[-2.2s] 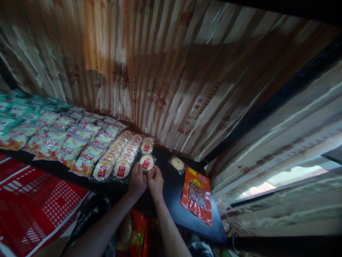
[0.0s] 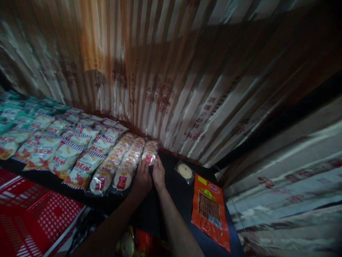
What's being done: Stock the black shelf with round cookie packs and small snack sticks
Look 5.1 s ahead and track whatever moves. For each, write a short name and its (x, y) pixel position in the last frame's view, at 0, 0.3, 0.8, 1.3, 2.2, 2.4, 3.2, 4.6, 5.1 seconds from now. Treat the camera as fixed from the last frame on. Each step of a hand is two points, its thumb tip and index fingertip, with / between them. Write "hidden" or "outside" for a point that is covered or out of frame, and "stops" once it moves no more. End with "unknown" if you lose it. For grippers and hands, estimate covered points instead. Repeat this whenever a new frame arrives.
round wrapped cookie with red label: (185, 171) (185, 171) (185, 171) (185, 171) (166, 189) (163, 198) (153, 231) (147, 246) (141, 255)
left hand: (147, 175)/(149, 163) (147, 175)/(149, 162) (147, 174)/(149, 162) (147, 174)/(149, 163) (153, 198)/(159, 185) (153, 209)/(159, 196) (140, 251)/(148, 232) (138, 252)/(141, 249) (137, 249)/(139, 247)
right hand: (157, 160)/(156, 155) (159, 157)/(159, 154) (157, 153)/(156, 150) (167, 163)/(171, 158) (161, 202)/(160, 189) (159, 215)/(158, 199) outside/(149, 240) outside/(166, 243) outside/(156, 245)

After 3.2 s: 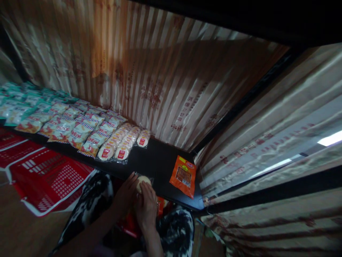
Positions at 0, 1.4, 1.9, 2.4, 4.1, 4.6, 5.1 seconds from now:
round wrapped cookie with red label: (143, 183) (139, 192) (134, 196) (135, 195) (131, 187) stops
left hand: (134, 191)/(140, 181) (133, 188)/(135, 191) (133, 186)/(134, 189) unknown
right hand: (142, 195)/(140, 184) (148, 196)/(152, 189) (144, 196)/(145, 191) (141, 200)/(142, 197) (133, 208)/(131, 192) (128, 206)/(130, 193) (126, 201)/(132, 190)

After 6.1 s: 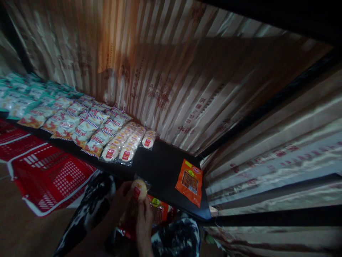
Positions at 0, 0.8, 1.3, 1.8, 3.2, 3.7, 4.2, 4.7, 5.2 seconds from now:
round wrapped cookie with red label: (139, 190) (146, 171) (147, 163) (149, 155) (148, 145) stops
left hand: (134, 189)/(134, 185) (139, 171)/(140, 167) (140, 165)/(141, 156) (143, 164)/(145, 154) (146, 156)/(148, 148) stops
right hand: (141, 200)/(139, 195) (151, 179)/(151, 173) (151, 170)/(151, 165) (153, 161)/(153, 158) (152, 152)/(152, 149) (152, 151)/(153, 148) (151, 149)/(153, 147) (155, 145)/(156, 144) (158, 142)/(157, 142)

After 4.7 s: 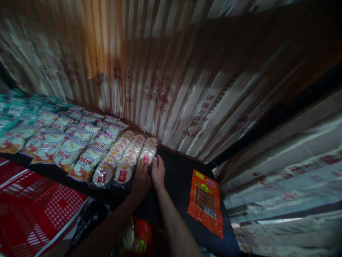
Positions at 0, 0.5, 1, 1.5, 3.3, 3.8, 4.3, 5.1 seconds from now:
round wrapped cookie with red label: hidden hidden hidden hidden (132, 242) (132, 254) outside outside
left hand: (145, 174)/(149, 162) (145, 174)/(148, 162) (145, 174)/(148, 162) (146, 176)/(148, 163) (133, 238)/(133, 235) (129, 243)/(131, 244) (125, 244)/(127, 248) outside/(134, 245)
right hand: (156, 158)/(157, 155) (160, 154)/(159, 152) (159, 153)/(157, 150) (166, 176)/(162, 169) (143, 246)/(144, 231) (144, 252)/(144, 237) outside/(132, 256) outside/(144, 244)

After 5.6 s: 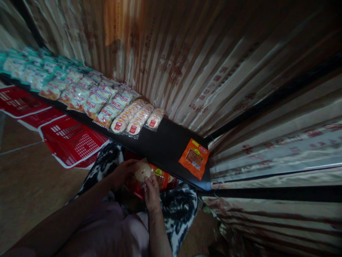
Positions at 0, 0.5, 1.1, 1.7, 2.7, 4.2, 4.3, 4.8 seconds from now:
round wrapped cookie with red label: (143, 172) (142, 170) (138, 168) (141, 165) (140, 171) (143, 163) (143, 162) (146, 153)
left hand: (138, 167)/(140, 164) (139, 165)/(139, 161) (137, 165)/(138, 160) (133, 158)/(140, 158) (136, 166)/(138, 164) (140, 161)/(140, 160) (140, 159)/(140, 158) (142, 151)/(141, 149)
right hand: (147, 177)/(148, 169) (142, 177)/(143, 171) (141, 179)/(139, 169) (140, 176)/(138, 168) (151, 174)/(143, 174) (149, 168)/(149, 164) (149, 166)/(148, 163) (153, 156)/(151, 154)

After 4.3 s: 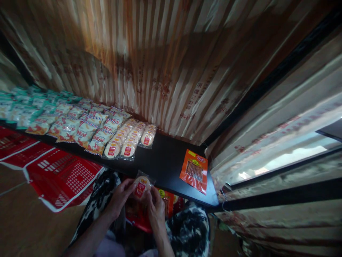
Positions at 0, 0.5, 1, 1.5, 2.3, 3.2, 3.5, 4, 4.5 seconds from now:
round wrapped cookie with red label: (142, 187) (143, 175) (144, 163) (146, 156) (148, 146) (146, 142) stops
left hand: (137, 184)/(138, 182) (139, 174)/(138, 171) (139, 162)/(139, 161) (139, 160)/(138, 152) (145, 157)/(146, 147) (147, 155)/(147, 147) stops
right hand: (148, 191)/(147, 186) (150, 178)/(148, 175) (150, 166)/(150, 162) (151, 159)/(151, 157) (152, 151)/(155, 146) (151, 148)/(150, 144) (150, 148)/(149, 145) (152, 146)/(152, 142) (151, 146)/(152, 142)

